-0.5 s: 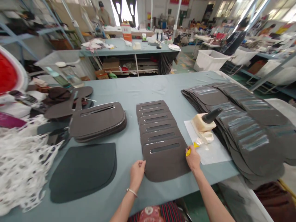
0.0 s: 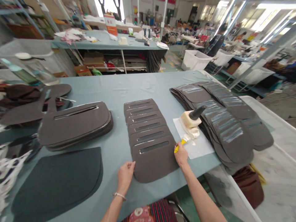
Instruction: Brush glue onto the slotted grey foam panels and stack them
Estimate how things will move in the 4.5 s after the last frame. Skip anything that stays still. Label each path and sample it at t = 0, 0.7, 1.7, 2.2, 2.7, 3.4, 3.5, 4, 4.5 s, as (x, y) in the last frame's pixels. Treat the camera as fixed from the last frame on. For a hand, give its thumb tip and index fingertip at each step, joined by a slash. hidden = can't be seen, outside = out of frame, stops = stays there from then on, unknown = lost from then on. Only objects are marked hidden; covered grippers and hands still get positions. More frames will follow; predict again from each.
yellow-handled glue brush: (180, 144) (180, 144) (179, 143) (179, 143) (179, 143) (166, 144) (153, 145) (103, 157) (134, 155)
dark green fabric sheet: (61, 181) (61, 181) (61, 181) (61, 181) (61, 181) (61, 181) (61, 181) (52, 187) (105, 182)
left hand: (135, 162)/(135, 165) (135, 162)/(134, 166) (135, 162)/(134, 166) (135, 163)/(133, 165) (140, 160)/(138, 153) outside/(101, 215) (77, 220)/(81, 211) (86, 188)/(89, 188) (85, 186)/(84, 185)
right hand: (177, 147)/(177, 147) (177, 146)/(177, 145) (178, 148)/(176, 145) (178, 148)/(177, 145) (177, 147)/(177, 145) (159, 151)/(161, 148) (146, 154)/(149, 150) (95, 167)/(99, 164) (132, 165)/(129, 161)

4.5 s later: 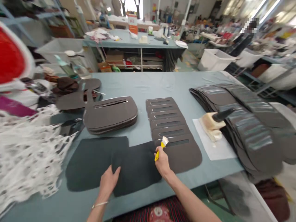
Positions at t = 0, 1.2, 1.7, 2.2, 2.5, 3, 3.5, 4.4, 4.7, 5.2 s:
yellow-handled glue brush: (160, 148) (240, 148) (235, 140) (185, 122) (97, 107) (82, 97) (133, 95) (131, 108) (81, 108) (108, 98)
dark green fabric sheet: (136, 166) (169, 147) stops
right hand: (159, 156)/(157, 152) (239, 146)/(235, 144) (235, 139)/(232, 139) (184, 121)/(184, 122) (93, 106)/(98, 106) (82, 94)/(84, 96) (133, 95)/(134, 98) (129, 106)/(133, 108) (80, 107)/(81, 108) (107, 96)/(110, 99)

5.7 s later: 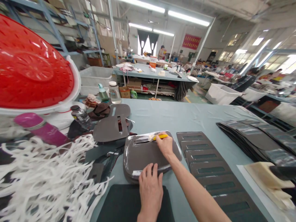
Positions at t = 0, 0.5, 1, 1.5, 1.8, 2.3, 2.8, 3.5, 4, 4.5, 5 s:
yellow-handled glue brush: (158, 137) (172, 141) (186, 145) (189, 139) (184, 135) (189, 151) (188, 149) (190, 159) outside outside outside
slotted grey foam panel: (149, 152) (149, 152) (149, 152) (149, 152) (149, 152) (149, 152) (150, 152) (159, 154) outside outside outside
left hand: (159, 174)/(158, 165) (159, 173)/(158, 165) (164, 150)/(165, 150) (169, 153)/(169, 148) (172, 151)/(170, 149) (169, 149)/(170, 147) (177, 144)/(171, 144) (190, 189)/(184, 177) outside outside outside
right hand: (158, 136)/(158, 137) (170, 140)/(169, 142) (184, 145)/(181, 143) (186, 139)/(184, 137) (184, 135)/(181, 135) (187, 151)/(184, 150) (181, 154)/(182, 151) (184, 162)/(186, 160) outside outside outside

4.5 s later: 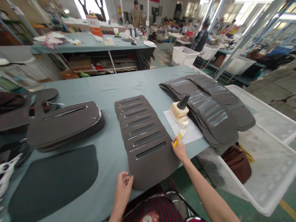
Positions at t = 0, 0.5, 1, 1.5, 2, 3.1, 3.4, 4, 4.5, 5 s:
yellow-handled glue brush: (178, 139) (177, 138) (177, 138) (177, 138) (177, 138) (177, 138) (177, 138) (175, 150) (140, 159) (153, 148)
left hand: (133, 176)/(128, 175) (132, 176)/(132, 168) (133, 176)/(132, 168) (134, 175)/(133, 168) (130, 170)/(129, 164) (130, 154)/(130, 152) (128, 155)/(129, 151) (138, 176)/(135, 168) (132, 173)/(133, 166) (135, 173)/(134, 166)
right hand: (173, 143)/(174, 141) (172, 142)/(173, 140) (172, 142)/(174, 140) (172, 142)/(174, 140) (172, 142)/(173, 140) (172, 142)/(173, 140) (173, 141)/(174, 138) (168, 151)/(169, 147) (140, 158)/(140, 158) (154, 150)/(153, 150)

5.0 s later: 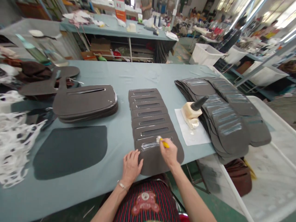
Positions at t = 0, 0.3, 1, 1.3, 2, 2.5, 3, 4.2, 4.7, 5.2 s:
yellow-handled glue brush: (163, 142) (176, 140) (170, 141) (147, 141) (173, 135) (212, 126) (207, 128) (145, 132) (140, 137) (167, 129)
left hand: (141, 160)/(141, 153) (142, 160)/(141, 153) (141, 160)/(141, 153) (140, 153)/(141, 147) (141, 152)/(141, 146) (134, 150)/(132, 149) unknown
right hand: (163, 144)/(162, 144) (172, 140)/(171, 141) (167, 141)/(166, 142) (148, 141)/(146, 142) (170, 136)/(169, 137) (212, 125)/(210, 126) (207, 127)/(206, 127) (149, 131)/(148, 131) (142, 137)/(140, 136) (165, 130)/(164, 129)

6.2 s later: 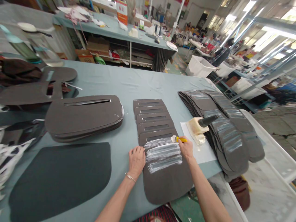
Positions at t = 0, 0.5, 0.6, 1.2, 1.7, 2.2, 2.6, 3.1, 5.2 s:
yellow-handled glue brush: (179, 139) (179, 135) (178, 135) (154, 136) (178, 134) (180, 137) (161, 144) (187, 141) (208, 143)
left hand: (144, 153)/(146, 151) (144, 147)/(145, 144) (144, 147)/(145, 144) (143, 147)/(144, 144) (145, 147)/(145, 144) (146, 147)/(146, 144) (148, 157)/(150, 152) (147, 156)/(149, 151) unknown
right hand: (177, 139)/(176, 139) (175, 135)/(173, 135) (179, 134)/(178, 135) (152, 138)/(150, 138) (180, 134)/(178, 135) (178, 137)/(176, 138) (163, 145)/(160, 144) (186, 140)/(184, 141) (207, 142)/(205, 142)

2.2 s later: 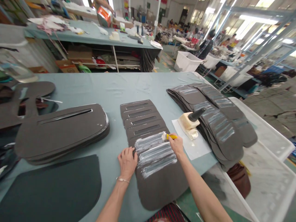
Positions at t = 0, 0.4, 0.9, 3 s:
yellow-handled glue brush: (170, 136) (149, 147) (177, 138) (198, 137)
left hand: (135, 153)/(135, 149) (138, 162)/(140, 156) (138, 162)/(140, 156) unknown
right hand: (167, 137)/(166, 137) (152, 147)/(149, 147) (176, 138)/(175, 139) (197, 137)/(196, 137)

